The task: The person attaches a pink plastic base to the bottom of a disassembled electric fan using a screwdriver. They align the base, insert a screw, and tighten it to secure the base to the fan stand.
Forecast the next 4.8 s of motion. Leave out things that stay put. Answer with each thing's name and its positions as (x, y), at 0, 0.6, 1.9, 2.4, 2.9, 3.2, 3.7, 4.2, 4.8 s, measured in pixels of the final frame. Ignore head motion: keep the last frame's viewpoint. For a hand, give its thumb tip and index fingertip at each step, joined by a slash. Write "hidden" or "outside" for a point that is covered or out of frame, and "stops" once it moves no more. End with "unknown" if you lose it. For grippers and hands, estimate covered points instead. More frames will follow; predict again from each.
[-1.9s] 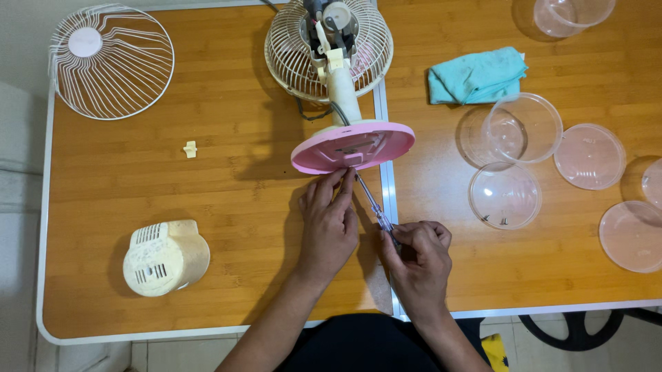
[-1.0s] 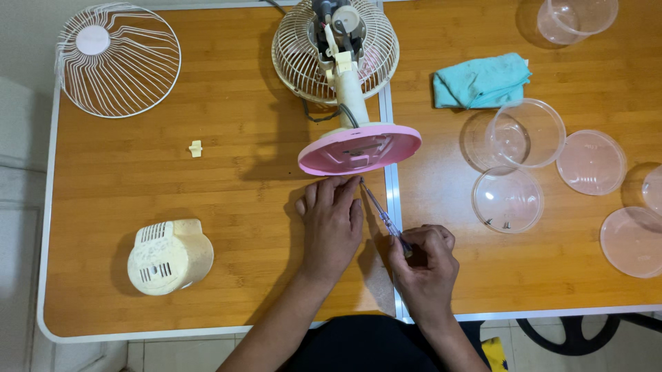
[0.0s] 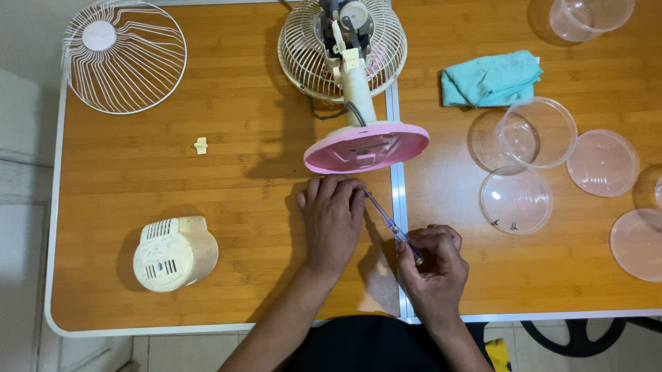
left hand: (365, 194)/(361, 190) (368, 203)/(365, 195) (367, 199)/(366, 193) (364, 197)/(367, 189) (370, 197)/(372, 180) (365, 206)/(373, 172) (364, 216)/(371, 165) stops
right hand: (400, 245)/(412, 243) (410, 250)/(423, 248) (410, 252)/(419, 246) (395, 257)/(410, 257) (396, 251)/(410, 255) (400, 243)/(412, 248) (393, 240)/(406, 243) stops

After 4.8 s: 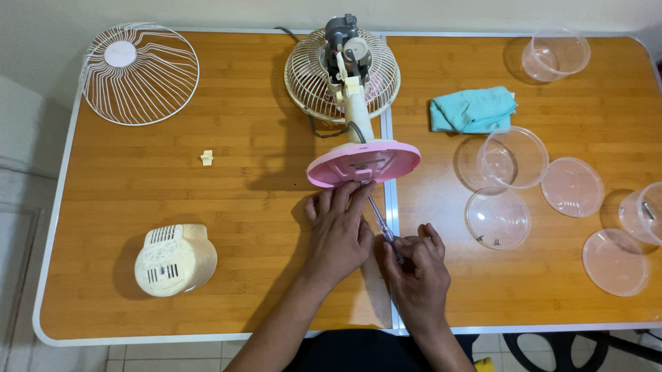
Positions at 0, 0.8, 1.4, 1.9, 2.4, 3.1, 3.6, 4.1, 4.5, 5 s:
clear purple-handled screwdriver: (386, 229) (383, 228) (384, 229) (383, 228) (403, 222) (380, 235) (374, 232) stops
small metal screw: hidden hidden hidden hidden (362, 202) (362, 211) (366, 216) (362, 217) hidden hidden
left hand: (362, 226)/(368, 182) (369, 225)/(367, 184) (374, 226)/(363, 183) (373, 226)/(365, 182) (369, 231)/(366, 207) (360, 234)/(364, 219) (366, 239)/(369, 225) (348, 236)/(363, 228) (355, 220)/(349, 186) (358, 223)/(346, 186)
right hand: (385, 246)/(398, 252) (384, 244)/(398, 246) (385, 246)/(398, 249) (387, 246)/(400, 247) (418, 242)/(426, 218) (397, 238)/(393, 222) (377, 228)/(375, 215) (370, 223)/(367, 212) (372, 198)/(373, 189) (364, 190)/(364, 180)

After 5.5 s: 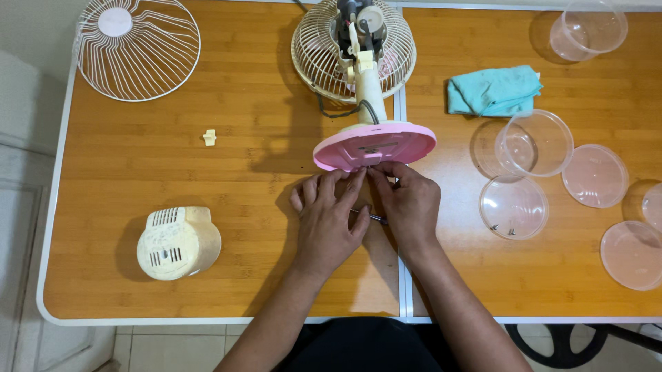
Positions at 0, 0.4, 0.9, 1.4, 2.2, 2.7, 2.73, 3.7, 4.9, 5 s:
clear purple-handled screwdriver: (380, 219) (380, 219) (380, 219) (393, 226) (389, 216) (386, 210) (387, 208) (389, 207) (384, 210) (384, 211)
left hand: (368, 211)/(363, 168) (368, 211)/(363, 167) (367, 207)/(364, 166) (369, 213)/(367, 193) (391, 249)/(404, 215) (388, 246)/(403, 211) (388, 246)/(402, 211) (388, 244)/(403, 208) (382, 229)/(401, 205) (382, 230)/(401, 204)
right hand: (374, 172)/(378, 165) (374, 169)/(378, 164) (381, 175)/(384, 167) (408, 246)/(414, 224) (397, 250)/(410, 245) (395, 249)/(407, 242) (396, 249)/(407, 242) (394, 247)/(406, 238) (394, 255)/(403, 242) (392, 254)/(402, 245)

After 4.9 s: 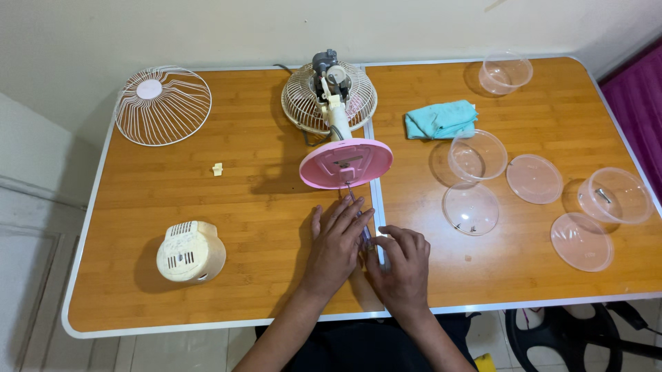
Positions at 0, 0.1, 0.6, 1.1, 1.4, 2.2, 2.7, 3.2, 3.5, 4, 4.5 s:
left hand: (360, 234)/(372, 211) (360, 235)/(372, 210) (359, 233)/(370, 208) (355, 238)/(368, 209) (356, 236)/(367, 204) (354, 233)/(368, 206) (356, 234)/(368, 215) (358, 232)/(366, 217) stops
right hand: (370, 252)/(374, 238) (368, 251)/(374, 240) (362, 253)/(376, 234) (357, 255)/(370, 242) (356, 255)/(369, 243) (360, 252)/(369, 237) (365, 251)/(372, 238) stops

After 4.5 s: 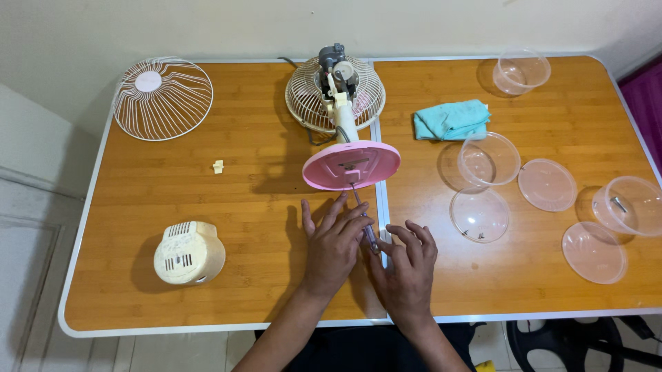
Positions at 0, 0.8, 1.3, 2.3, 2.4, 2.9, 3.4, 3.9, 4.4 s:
right hand: (370, 252)/(380, 241) (365, 257)/(379, 251) (370, 256)/(373, 244) (368, 254)/(375, 249) stops

